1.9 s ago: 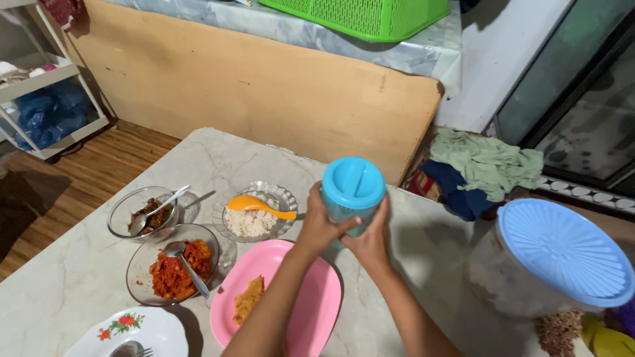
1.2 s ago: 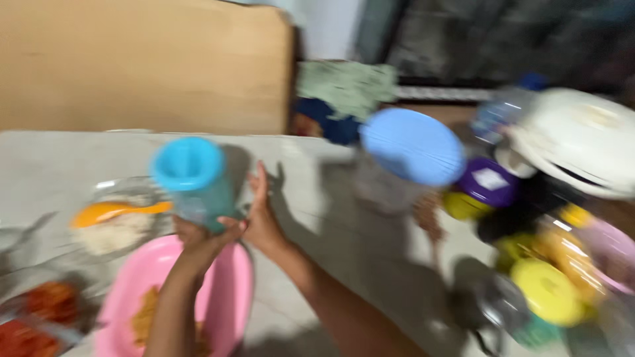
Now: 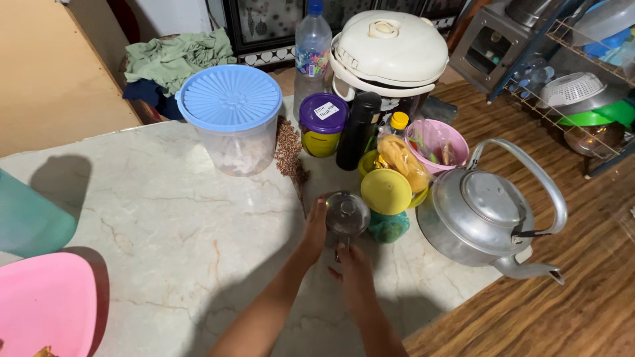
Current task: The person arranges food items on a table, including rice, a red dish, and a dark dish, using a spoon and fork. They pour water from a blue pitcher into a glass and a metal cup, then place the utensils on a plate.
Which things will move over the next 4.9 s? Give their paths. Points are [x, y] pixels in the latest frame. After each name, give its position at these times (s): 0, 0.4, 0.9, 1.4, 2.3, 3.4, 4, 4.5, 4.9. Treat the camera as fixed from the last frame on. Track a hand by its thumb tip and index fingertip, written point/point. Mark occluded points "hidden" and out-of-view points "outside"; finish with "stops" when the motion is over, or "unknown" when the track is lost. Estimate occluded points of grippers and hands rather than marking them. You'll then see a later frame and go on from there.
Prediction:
steel cup with handle: [346, 222] [328, 211] outside hidden outside outside outside outside outside
round steel lid with knob: [346, 212] [329, 192] outside hidden outside outside outside outside outside
left hand: [319, 202]/[329, 198] [279, 191]/[304, 179] outside unknown
right hand: [346, 248]/[336, 252] [349, 232]/[340, 228] [43, 208]/[28, 224] outside outside outside outside outside outside

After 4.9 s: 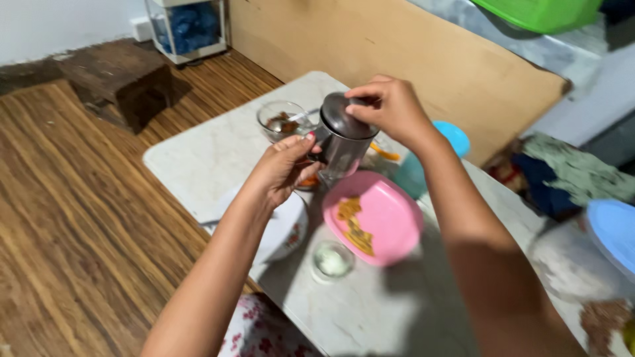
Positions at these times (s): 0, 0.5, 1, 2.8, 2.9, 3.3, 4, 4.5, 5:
blue plastic pitcher: [433, 157] [433, 157] [433, 157] hidden [522, 225] [508, 303] [509, 286] [499, 273] [500, 268]
steel cup with handle: [341, 145] [406, 224] [426, 222] [461, 330] [453, 337] [441, 351] [422, 337] [405, 326] [400, 324]
round steel lid with knob: [349, 114] [444, 267] [434, 268] hidden hidden [445, 282] stops
left hand: [309, 137]/[311, 147] [375, 226]/[377, 237] [391, 224]/[391, 230] [393, 334]/[395, 351] [390, 342]/outside [380, 354]/outside [366, 336]/[364, 347] [353, 325]/[348, 338] [348, 323]/[341, 338]
right hand: [352, 110]/[350, 96] [438, 262]/[446, 256] [431, 259]/[443, 242] unknown

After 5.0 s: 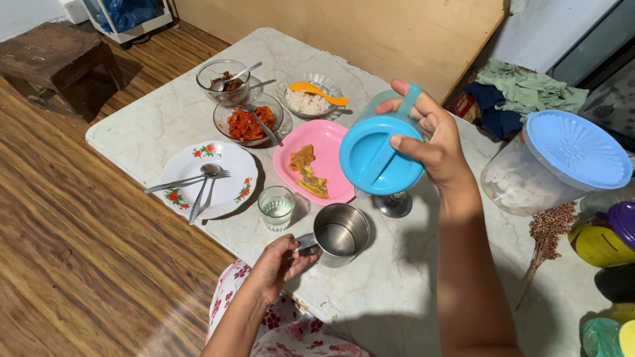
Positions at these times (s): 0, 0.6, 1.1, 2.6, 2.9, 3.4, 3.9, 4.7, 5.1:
blue plastic pitcher: [382, 148] [378, 143] [373, 139] [377, 134] [377, 133] [378, 141] [400, 94] [372, 98] [375, 93]
steel cup with handle: [340, 234] [336, 236] [334, 239] [335, 240] [335, 240] [339, 234] [372, 155] [352, 140] [359, 148]
left hand: [294, 241]/[288, 253] [291, 242]/[288, 251] [286, 244]/[281, 255] [287, 246]/[281, 257] [287, 246]/[283, 257] [290, 239]/[285, 251] [323, 157]/[326, 161] [310, 145]/[315, 150] [312, 155]/[316, 159]
right hand: [395, 141]/[395, 85] [391, 137]/[391, 78] [385, 133]/[385, 73] [389, 129]/[388, 65] [388, 129]/[387, 65] [391, 127]/[387, 76] [427, 61]/[418, 58] [398, 68]/[393, 68] [394, 117]/[393, 110]

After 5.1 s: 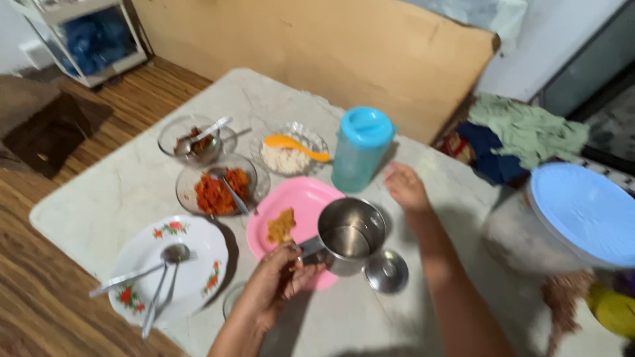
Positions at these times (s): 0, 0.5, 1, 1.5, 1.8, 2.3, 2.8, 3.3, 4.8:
steel cup with handle: [350, 235] [359, 329] [350, 342] [344, 354] [343, 355] [351, 354] outside [120, 172] [150, 168]
round steel lid with knob: [386, 271] [384, 271] [363, 298] [346, 351] [346, 351] [355, 337] [346, 330] [117, 144] [145, 156]
left hand: [295, 248]/[299, 249] [308, 334]/[304, 351] [303, 353]/outside [303, 351]/outside [304, 349]/outside [304, 356]/outside outside [79, 194]/[71, 193] [130, 182]/[97, 180]
right hand: [389, 182]/[388, 172] [389, 280]/[385, 268] [370, 315]/[365, 293] outside/[342, 340] outside/[341, 338] outside/[367, 317] outside/[356, 298] [144, 196]/[138, 111] [166, 187]/[155, 130]

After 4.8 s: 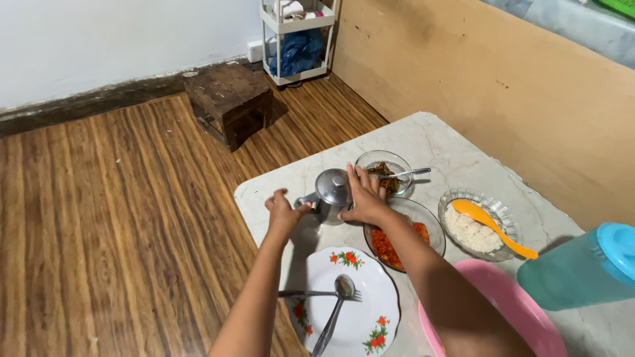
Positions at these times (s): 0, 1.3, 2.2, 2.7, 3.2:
steel cup with handle: [333, 197] [345, 233] stops
round steel lid with knob: [336, 186] [351, 219] stops
pink plate with fried food: [491, 315] [491, 315] [491, 315] [478, 342] [491, 342]
left hand: [311, 204]/[285, 191] outside outside outside outside
right hand: [340, 221]/[350, 164] outside outside outside outside

